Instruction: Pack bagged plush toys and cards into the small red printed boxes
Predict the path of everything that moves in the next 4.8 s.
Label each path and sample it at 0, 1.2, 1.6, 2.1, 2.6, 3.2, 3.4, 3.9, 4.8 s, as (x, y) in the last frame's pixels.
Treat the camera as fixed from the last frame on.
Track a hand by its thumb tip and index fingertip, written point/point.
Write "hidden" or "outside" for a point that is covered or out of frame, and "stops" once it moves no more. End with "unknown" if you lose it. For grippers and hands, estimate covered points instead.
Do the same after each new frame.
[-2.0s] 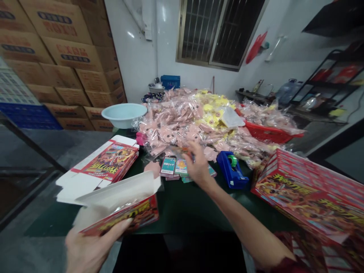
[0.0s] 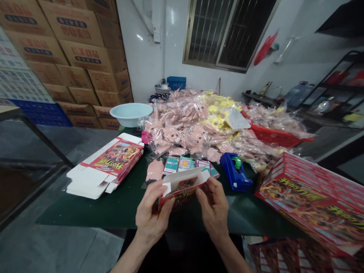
left hand: (168, 198)/(162, 188) (169, 196)/(168, 193) (170, 191)/(173, 188) (177, 201)/(173, 193) (182, 201)/(177, 190) (181, 200)/(175, 188) (181, 200)/(174, 187) (181, 198)/(175, 191) (180, 200)/(192, 193)
right hand: (198, 191)/(203, 177) (203, 200)/(202, 190) (204, 196)/(196, 191) (198, 203)/(196, 193) (251, 172)/(251, 174) (250, 177)/(246, 178) (245, 181)/(244, 181) (218, 210)/(213, 214) (193, 194)/(208, 182)

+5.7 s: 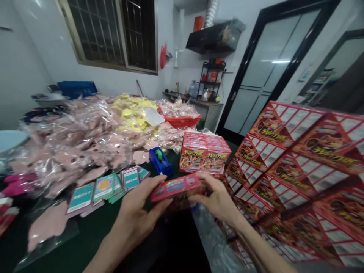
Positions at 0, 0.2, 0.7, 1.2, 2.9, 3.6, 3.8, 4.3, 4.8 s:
small red printed box: (179, 191) (208, 164) (211, 161) (211, 162) (188, 160) hidden hidden hidden (190, 161)
small red printed box: outside outside outside outside outside outside outside outside (90, 237)
left hand: (168, 198)/(169, 180) (203, 165)/(206, 156) (215, 156)/(218, 149) (213, 156)/(214, 153) (199, 174)/(199, 163) outside outside outside (56, 246)/(68, 237)
right hand: (188, 198)/(188, 180) (227, 164)/(229, 151) (227, 168)/(221, 162) (220, 171)/(222, 161) (228, 163)/(233, 156) outside outside outside (23, 227)/(22, 234)

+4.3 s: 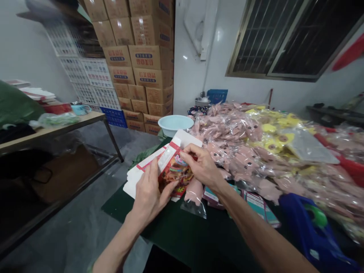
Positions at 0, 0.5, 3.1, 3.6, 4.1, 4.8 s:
small red printed box: (173, 171) (225, 233) (240, 236) (235, 236) (238, 226) (238, 239)
left hand: (175, 182)/(158, 158) (232, 235)/(233, 232) (235, 222)/(245, 230) (231, 226)/(238, 228) (257, 233)/(256, 224) (248, 226)/(261, 232)
right hand: (181, 153)/(184, 161) (232, 206)/(230, 211) (293, 252)/(290, 244) outside/(294, 249) (287, 254)/(284, 239) (298, 259)/(290, 253)

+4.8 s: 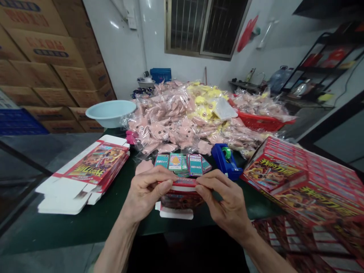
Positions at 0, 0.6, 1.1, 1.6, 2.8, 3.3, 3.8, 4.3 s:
left hand: (171, 182)/(178, 181) (171, 192)/(178, 185) (177, 204)/(178, 187) (176, 193)/(165, 179) (174, 188)/(164, 176) (176, 190)/(165, 181) (178, 197)/(170, 189) (174, 197)/(187, 186)
right hand: (201, 186)/(196, 185) (199, 196)/(194, 189) (199, 199)/(196, 184) (243, 172)/(242, 167) (237, 169)/(234, 169) (205, 206)/(201, 211) (187, 196)/(188, 213) (184, 192)/(184, 206)

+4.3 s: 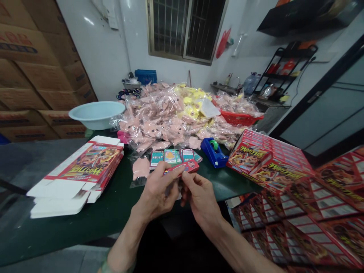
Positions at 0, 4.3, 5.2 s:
small red printed box: (181, 173) (180, 186) (209, 205)
left hand: (175, 180)/(186, 168) (182, 190)/(181, 175) (200, 214)/(199, 185)

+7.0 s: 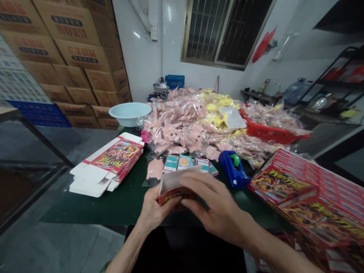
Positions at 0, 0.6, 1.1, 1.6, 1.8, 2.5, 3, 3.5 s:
small red printed box: (179, 193) (154, 200) (154, 206) (154, 208) (154, 209) (155, 209) (161, 198) (172, 200)
bagged pink and white plush toy: hidden hidden (150, 210) (154, 208) (157, 208) (157, 208) hidden hidden
bunch of printed cards: (202, 165) (202, 165) (203, 163) (188, 155) (187, 160) (186, 161) (207, 140) hidden
left hand: (179, 198)/(178, 191) (154, 204)/(149, 200) (153, 213)/(149, 208) unknown
right hand: (190, 201)/(184, 191) (207, 175)/(203, 175) (211, 165)/(204, 161) (186, 164)/(186, 162) (183, 173)/(186, 166) (186, 163)/(187, 170) (215, 148)/(222, 130) (202, 201)/(183, 191)

